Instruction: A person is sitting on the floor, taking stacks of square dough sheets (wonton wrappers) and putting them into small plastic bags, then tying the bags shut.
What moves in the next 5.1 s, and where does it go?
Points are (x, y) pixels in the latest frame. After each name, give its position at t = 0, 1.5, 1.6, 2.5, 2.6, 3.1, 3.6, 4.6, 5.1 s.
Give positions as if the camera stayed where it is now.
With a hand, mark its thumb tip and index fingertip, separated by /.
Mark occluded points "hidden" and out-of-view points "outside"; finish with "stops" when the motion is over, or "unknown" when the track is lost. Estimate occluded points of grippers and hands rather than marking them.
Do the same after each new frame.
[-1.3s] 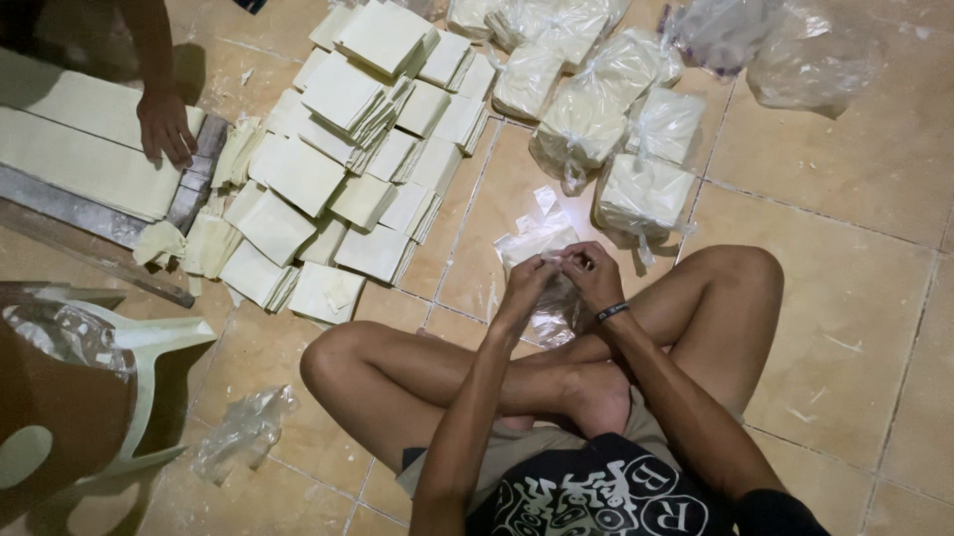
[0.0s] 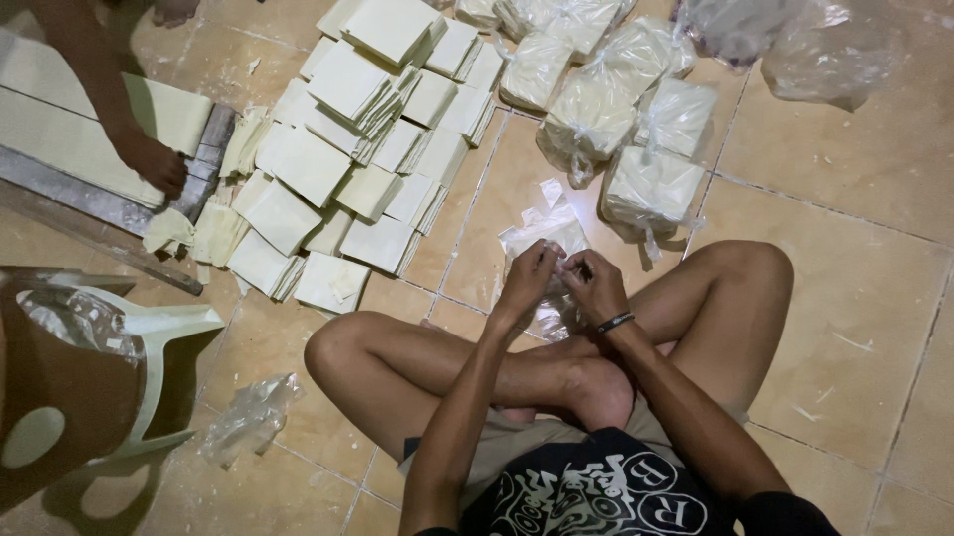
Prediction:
left hand: (564, 252)/(574, 261) (571, 256)/(576, 258) (567, 251)/(575, 255) (551, 268)/(554, 267) (550, 271)/(549, 268) (559, 290)/(552, 287) (552, 328)/(548, 328) (583, 277)/(586, 268) (561, 261)/(572, 258)
right hand: (559, 279)/(566, 271) (564, 274)/(565, 265) (560, 281)/(559, 272) (561, 269)/(562, 260) (561, 270)/(559, 266) (569, 261)/(578, 249) (572, 260)/(572, 256) (562, 248)/(563, 235) (561, 260)/(559, 252)

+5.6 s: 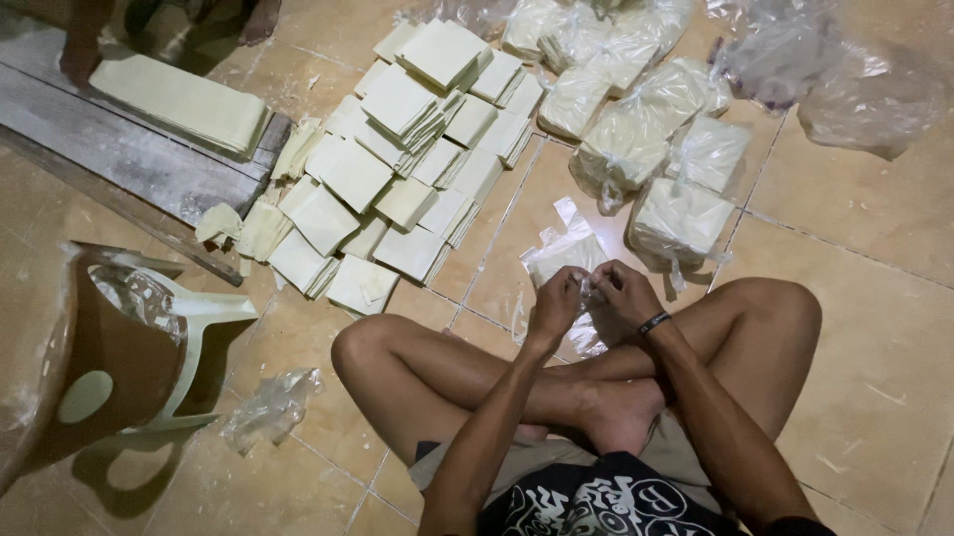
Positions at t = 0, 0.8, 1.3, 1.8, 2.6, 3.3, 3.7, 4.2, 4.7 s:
left hand: (577, 287)/(593, 282) (586, 286)/(588, 293) (582, 289)/(583, 298) (581, 295)/(583, 293) (602, 337)/(584, 320) (581, 337)/(579, 314) (577, 329)/(575, 320) (568, 314)/(562, 306) (574, 309)/(570, 308)
right hand: (592, 282)/(592, 281) (585, 283)/(592, 276) (583, 297)/(584, 290) (583, 305)/(583, 299) (576, 303)/(576, 305) (581, 301)/(578, 305) (570, 310)/(572, 306) (577, 309)/(575, 305) (582, 306)/(578, 299)

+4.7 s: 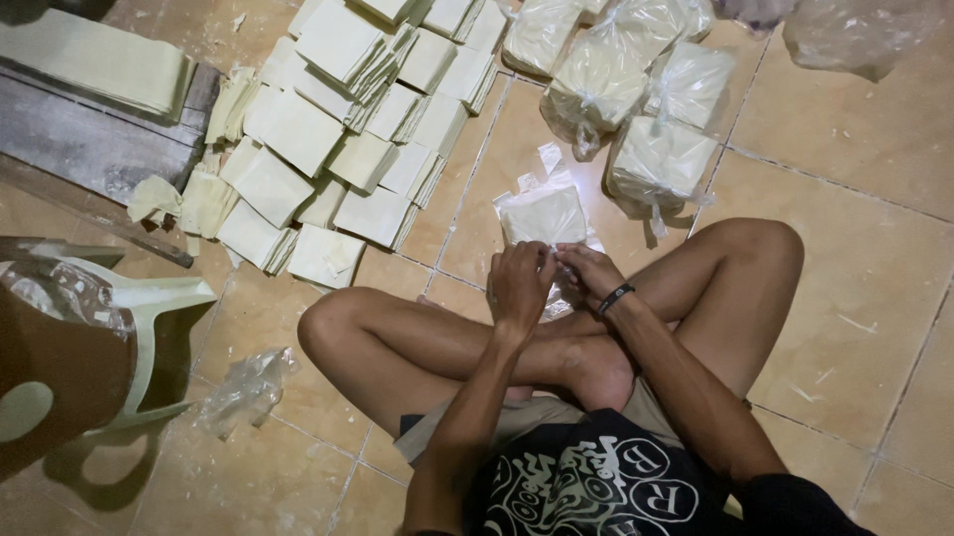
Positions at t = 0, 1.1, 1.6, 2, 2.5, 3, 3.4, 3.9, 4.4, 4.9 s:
left hand: (551, 265)/(547, 264) (548, 262)/(546, 257) (553, 258)/(544, 262) (530, 256)/(528, 254) (551, 260)/(553, 252) (551, 260)/(549, 256) (557, 260)/(547, 258) (546, 260)/(543, 261) (538, 259)/(531, 249) (535, 245)/(513, 239)
right hand: (559, 260)/(554, 252) (553, 259)/(547, 251) (552, 254)/(548, 246) (567, 251)/(566, 246) (562, 253)/(560, 246) (555, 260)/(555, 250) (555, 259)/(555, 252) (565, 261)/(565, 258) (574, 251)/(586, 244) (550, 219)/(578, 233)

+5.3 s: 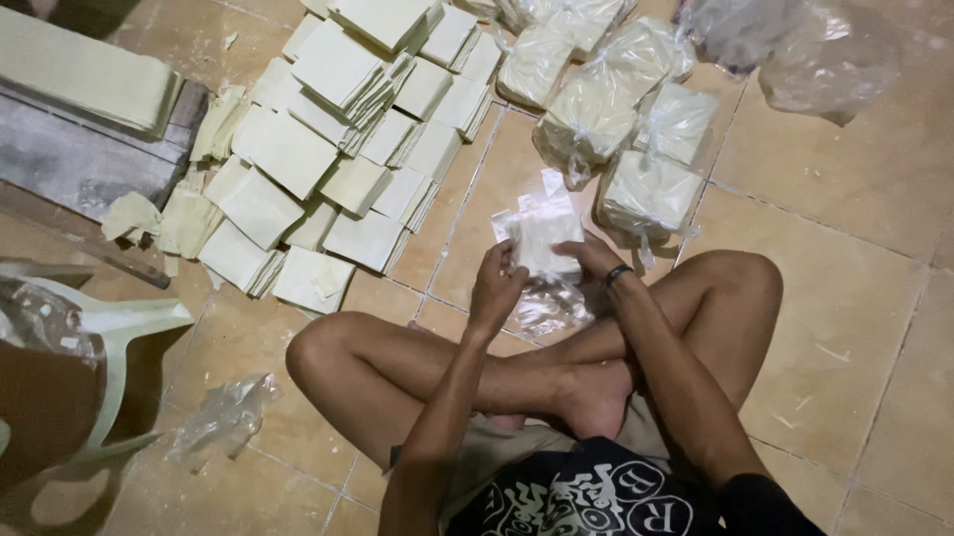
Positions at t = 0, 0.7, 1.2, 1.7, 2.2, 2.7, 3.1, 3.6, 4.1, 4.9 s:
clear plastic bag filled with wonton wrappers: (544, 243) (522, 150) stops
empty clear plastic bag: (549, 305) (521, 270) (543, 264) (555, 280) (551, 280) (544, 283) (543, 285) (540, 283) (549, 280) (540, 264)
left hand: (529, 283)/(512, 251) (504, 295)/(501, 285) (542, 293)/(532, 287) (505, 258)/(528, 260) (529, 261)/(527, 269) (544, 260)/(524, 277) (547, 260)/(530, 262) (546, 261)/(545, 251) (538, 261)/(534, 254) (482, 267)/(478, 256)
right hand: (549, 251)/(568, 235) (522, 144)/(519, 161) (547, 263)/(586, 259) (576, 258)/(578, 272) (576, 264)/(580, 269) (544, 279)/(550, 253) (555, 262)/(556, 260) (547, 269)/(553, 249) (579, 247)/(577, 245) (628, 225)/(629, 227)

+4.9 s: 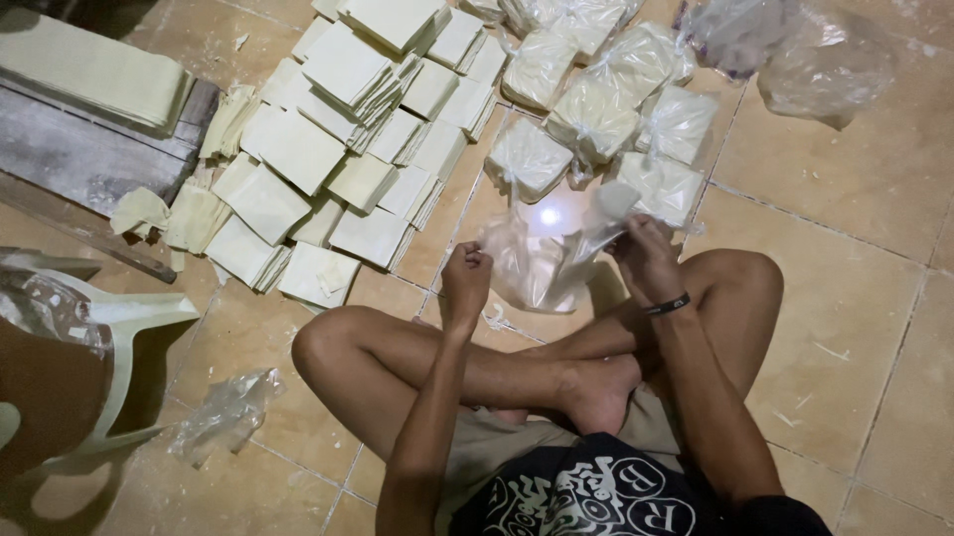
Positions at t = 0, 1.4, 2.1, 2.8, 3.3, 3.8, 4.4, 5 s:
empty clear plastic bag: (546, 262) (540, 272) (501, 273) (386, 183) (380, 135) (384, 151) (380, 137) (382, 139)
left hand: (488, 266)/(484, 255) (532, 266)/(531, 235) (475, 242)/(474, 243) (332, 141)/(332, 145) (305, 84)/(322, 83) (317, 96)/(336, 91) stops
right hand: (633, 224)/(633, 226) (544, 251)/(552, 240) (527, 280)/(514, 271) (354, 48)/(366, 39) (315, 49)/(356, 38) (325, 84)/(338, 29) (309, 82)/(359, 56) (303, 93)/(351, 81)

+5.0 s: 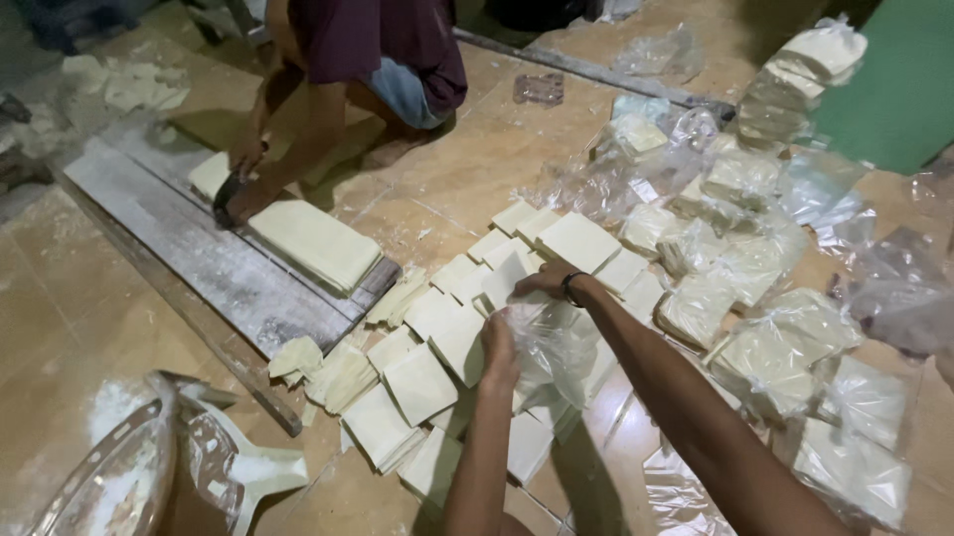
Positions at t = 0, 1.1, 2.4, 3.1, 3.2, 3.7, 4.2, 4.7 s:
empty clear plastic bag: (555, 350) (550, 371) outside outside outside outside outside outside
stack of square wonton wrappers: (510, 283) (529, 291) (730, 532) (714, 518) (713, 517) outside outside outside
left hand: (508, 305)/(515, 303) (489, 337)/(497, 334) outside outside outside outside outside/(753, 535) (694, 535)/(686, 510)
right hand: (503, 302)/(533, 293) (537, 306)/(557, 284) outside/(778, 518) outside/(762, 487) outside/(772, 495) outside outside outside

